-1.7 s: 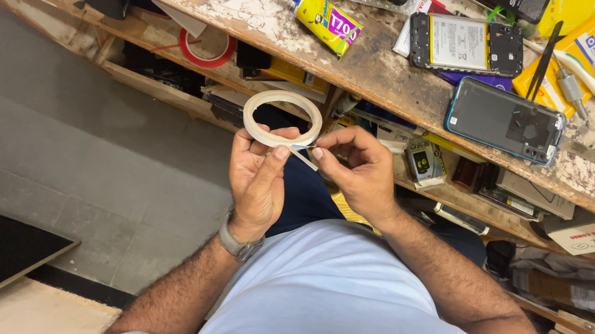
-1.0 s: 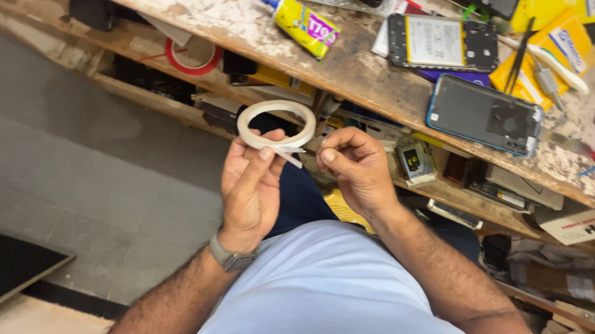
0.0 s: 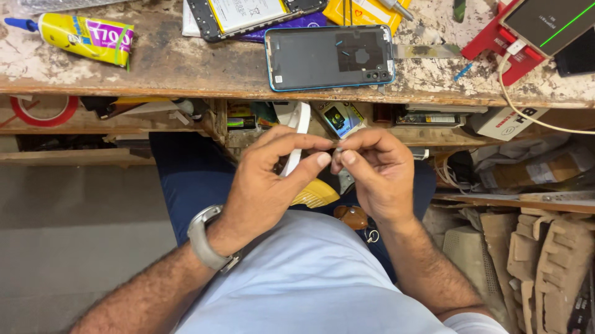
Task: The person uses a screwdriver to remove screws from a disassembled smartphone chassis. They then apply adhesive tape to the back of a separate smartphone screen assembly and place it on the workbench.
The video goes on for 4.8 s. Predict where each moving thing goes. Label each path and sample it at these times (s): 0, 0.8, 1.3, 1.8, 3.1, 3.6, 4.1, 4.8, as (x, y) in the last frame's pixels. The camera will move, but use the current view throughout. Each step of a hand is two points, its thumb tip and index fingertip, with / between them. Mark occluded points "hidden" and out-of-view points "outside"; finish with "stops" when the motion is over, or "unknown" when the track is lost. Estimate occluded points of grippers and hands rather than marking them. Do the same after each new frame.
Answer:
white adhesive tape roll: (297, 135) (307, 139) (299, 87) (326, 38) (329, 47) (327, 47) (326, 47) (311, 61)
blue-edged phone back cover: (329, 58) (329, 58) (329, 58) (329, 58) (381, 62) (378, 62) (373, 66) (340, 78)
left hand: (323, 160)/(325, 144) (328, 166)/(326, 159) (345, 153)/(351, 130) (347, 103)/(352, 94) (360, 90)/(360, 83) (361, 90)/(362, 82) (359, 92)/(362, 82) (337, 112)/(350, 96)
right hand: (349, 155)/(349, 147) (343, 165)/(364, 147) (395, 126)/(433, 125) (380, 105)/(408, 100) (377, 92)/(394, 104) (374, 90)/(403, 81) (370, 89)/(405, 59) (384, 113)/(419, 87)

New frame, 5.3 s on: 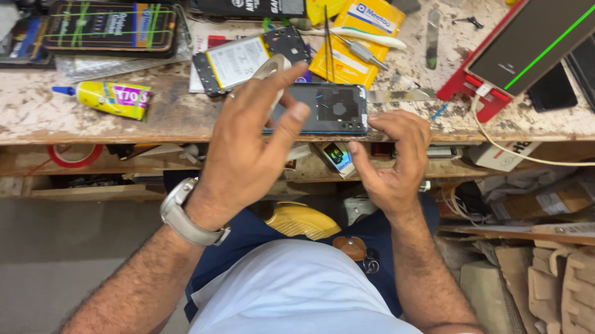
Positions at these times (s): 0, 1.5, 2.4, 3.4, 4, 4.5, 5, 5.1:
white adhesive tape roll: (263, 82) (220, 117) (201, 120) hidden hidden hidden hidden hidden
small thin strip of tape: hidden hidden hidden (277, 207) (330, 165) (313, 177) stops
left hand: (303, 111)/(301, 70) (223, 128)/(234, 93) (215, 136)/(219, 109) (162, 170)/(163, 161) (171, 184)/(164, 178) (296, 186)/(298, 172) (298, 182)/(298, 179) (300, 185)/(302, 179)
right hand: (353, 141)/(371, 123) (252, 143)/(258, 126) (232, 175)/(224, 171) (279, 208)/(278, 200) (328, 169)/(330, 159) (315, 182)/(320, 177) (319, 183)/(323, 181) (319, 182)/(324, 181)

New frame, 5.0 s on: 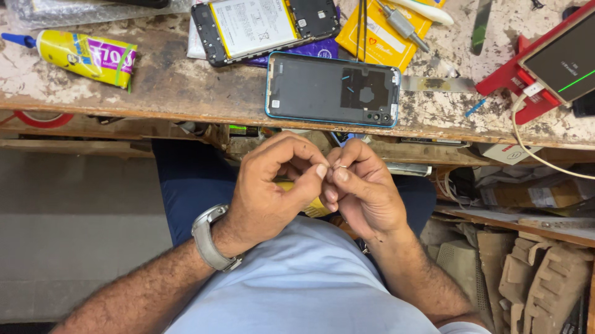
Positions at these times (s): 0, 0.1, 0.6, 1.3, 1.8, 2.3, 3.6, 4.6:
blue-edged phone back cover: (333, 90) (333, 90) (333, 90) (333, 90) (333, 90) (333, 90) (351, 97) (332, 107)
small thin strip of tape: (337, 167) (339, 167) (335, 171) (421, 157) (571, 107) (563, 108) hidden hidden
left hand: (321, 169)/(321, 165) (323, 172)/(326, 166) (324, 168)/(321, 168) (337, 165)/(343, 155) (330, 174)/(334, 162) (331, 174)/(334, 157) (343, 63)/(340, 62) (323, 77)/(330, 73)
right hand: (342, 170)/(345, 168) (342, 169)/(346, 168) (336, 175)/(339, 167) (437, 150)/(442, 149) (566, 116)/(578, 110) (573, 126)/(588, 114) (399, 76)/(402, 67) (358, 101)/(360, 92)

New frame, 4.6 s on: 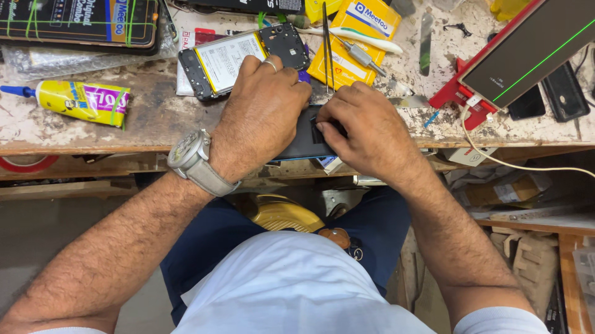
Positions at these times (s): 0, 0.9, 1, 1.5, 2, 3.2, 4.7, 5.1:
blue-edged phone back cover: (301, 135) (304, 135) (303, 136) (305, 135) (305, 135) (301, 142) (307, 135) (315, 132)
left hand: (290, 109)/(296, 105) (290, 109)/(293, 108) (294, 110)/(294, 107) (296, 108)/(294, 107) (294, 108)/(293, 107) (289, 113)/(294, 110) (297, 108)/(294, 108) (305, 105)/(300, 108)
right hand: (324, 129)/(325, 121) (329, 114)/(334, 104) (328, 113)/(332, 104) (327, 110)/(329, 104) (331, 117)/(333, 106) (314, 126)/(320, 116) (348, 102)/(349, 87) (435, 99)/(436, 94)

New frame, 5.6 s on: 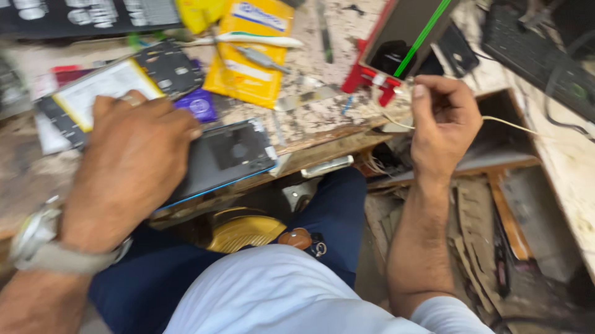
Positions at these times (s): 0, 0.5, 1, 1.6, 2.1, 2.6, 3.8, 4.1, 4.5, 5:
small thin strip of tape: hidden (399, 91) (394, 93) (342, 92) (226, 122) (222, 127) (210, 135) (215, 134) (214, 132) (211, 131)
left hand: (191, 132)/(190, 136) (189, 139)/(188, 140) (194, 141)/(186, 143) (199, 139)/(194, 141) (185, 144)/(190, 138) (184, 142)/(189, 136) (178, 145)/(188, 136) (180, 144)/(189, 137) (179, 144)/(188, 139) (185, 141)/(189, 137)
right hand: (420, 85)/(425, 82) (403, 96)/(405, 92) (394, 101)/(399, 95) (354, 97)/(358, 90) (236, 122)/(234, 115) (232, 126)/(228, 122) (222, 138)/(224, 124) (235, 139)/(226, 124) (231, 135)/(226, 124) (225, 136)/(225, 124)

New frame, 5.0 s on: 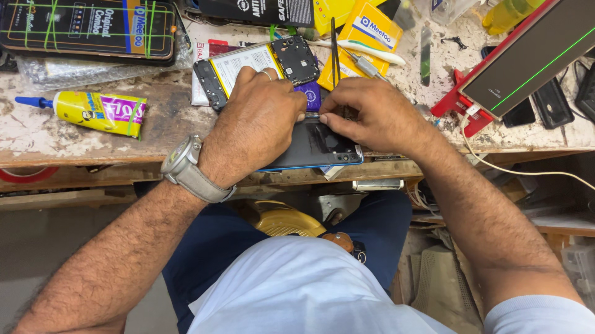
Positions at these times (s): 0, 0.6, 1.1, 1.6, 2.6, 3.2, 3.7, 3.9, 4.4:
blue-edged phone back cover: (305, 146) (302, 142) (301, 139) (303, 141) (302, 140) (302, 139) (315, 134) (333, 132) (355, 139)
left hand: (292, 118)/(295, 115) (294, 115)/(293, 114) (291, 114)/(291, 113) (294, 114)/(291, 112) (295, 114)/(292, 111) (293, 112)/(292, 111) (301, 103)/(295, 106) (312, 101)/(305, 102) (335, 110)/(330, 111)
right hand: (325, 123)/(326, 112) (323, 119)/(323, 109) (327, 114)/(321, 103) (319, 119)/(323, 109) (319, 117)/(324, 107) (320, 117)/(322, 107) (430, 108)/(438, 99) (375, 170)/(372, 141) (363, 164)/(342, 133)

